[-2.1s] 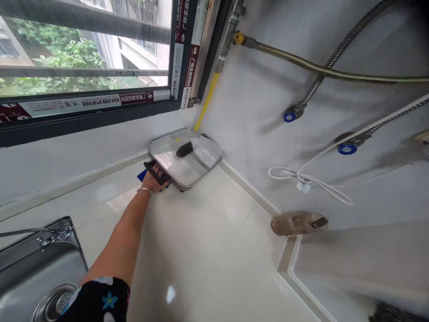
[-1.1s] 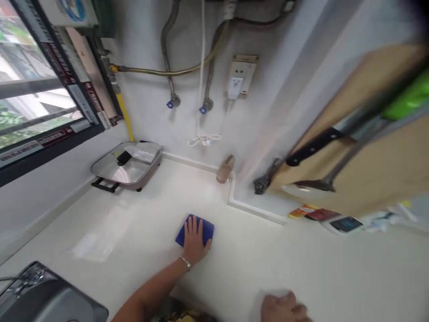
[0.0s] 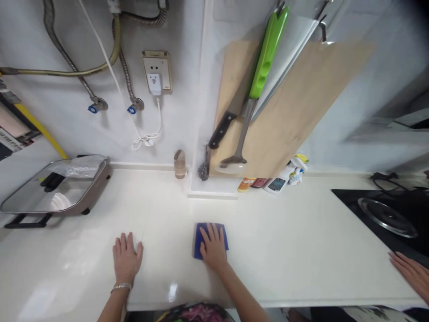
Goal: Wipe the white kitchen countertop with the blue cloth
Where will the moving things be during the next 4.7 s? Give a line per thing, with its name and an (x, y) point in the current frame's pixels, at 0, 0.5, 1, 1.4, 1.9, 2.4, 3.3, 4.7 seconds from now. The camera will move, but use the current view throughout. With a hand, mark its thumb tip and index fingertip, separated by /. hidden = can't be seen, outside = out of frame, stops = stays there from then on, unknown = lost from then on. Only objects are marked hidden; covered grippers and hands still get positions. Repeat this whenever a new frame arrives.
blue cloth: (210, 240) (252, 229) (264, 215) (264, 215) (263, 201) (261, 194) (264, 242) (262, 198)
left hand: (139, 244)/(132, 234) (140, 243)/(132, 233) (141, 242)/(132, 233) (142, 242)/(132, 231) (141, 242)/(131, 233) (141, 241)/(130, 234) (144, 233)/(135, 229) (166, 223)/(160, 214)
right hand: (203, 244)/(202, 228) (244, 229)/(243, 217) (257, 215)/(258, 205) (254, 215)/(261, 207) (253, 204)/(258, 195) (252, 198)/(257, 190) (255, 246)/(259, 233) (251, 196)/(256, 190)

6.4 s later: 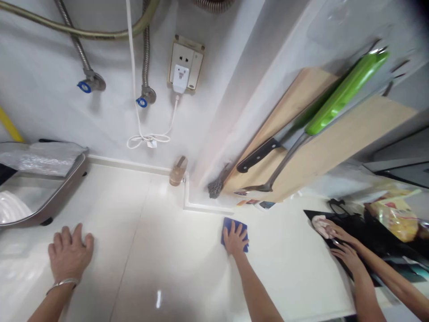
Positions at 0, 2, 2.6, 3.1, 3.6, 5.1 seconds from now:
blue cloth: (235, 233) (231, 229) (164, 234) (172, 200) (168, 215) (251, 267)
right hand: (227, 229)/(235, 223) (225, 229)/(230, 219) (152, 240)/(159, 221) (165, 201)/(173, 191) (160, 218)/(166, 204) (244, 263)/(253, 255)

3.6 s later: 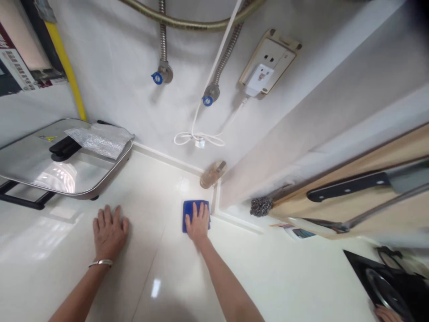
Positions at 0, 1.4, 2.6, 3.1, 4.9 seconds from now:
blue cloth: (196, 215) (277, 296) (212, 260) (211, 258) (186, 183)
right hand: (188, 216)/(196, 204) (270, 289)/(280, 282) (206, 260)/(213, 245) outside/(257, 304) unknown

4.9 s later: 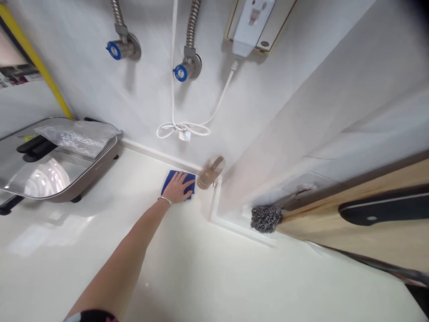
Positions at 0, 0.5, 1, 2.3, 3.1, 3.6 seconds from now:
blue cloth: (179, 183) (179, 182) (168, 220) (156, 252) (164, 271) (157, 252)
left hand: (191, 191)/(194, 181) (192, 191)/(195, 180) (183, 231)/(183, 212) (152, 236)/(150, 241) (172, 240)/(172, 239) (131, 233)/(135, 231)

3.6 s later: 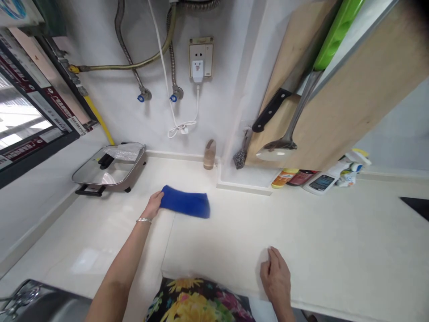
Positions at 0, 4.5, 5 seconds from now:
blue cloth: (185, 202) (162, 179) (159, 228)
left hand: (167, 190)/(169, 193) (175, 176)/(164, 171) (176, 220)/(160, 213)

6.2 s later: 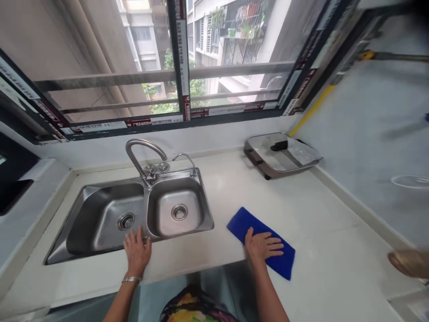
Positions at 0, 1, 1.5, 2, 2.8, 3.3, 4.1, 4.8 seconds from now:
blue cloth: (261, 241) (242, 180) (234, 160) (229, 167) (232, 217) (227, 192) (214, 162) (225, 198)
right hand: (254, 230)/(271, 234) (235, 181)/(242, 172) (229, 160)/(236, 154) (222, 167)/(229, 161) (223, 225)/(229, 211) (216, 197)/(223, 187) (204, 165)/(211, 158) (215, 205)/(221, 193)

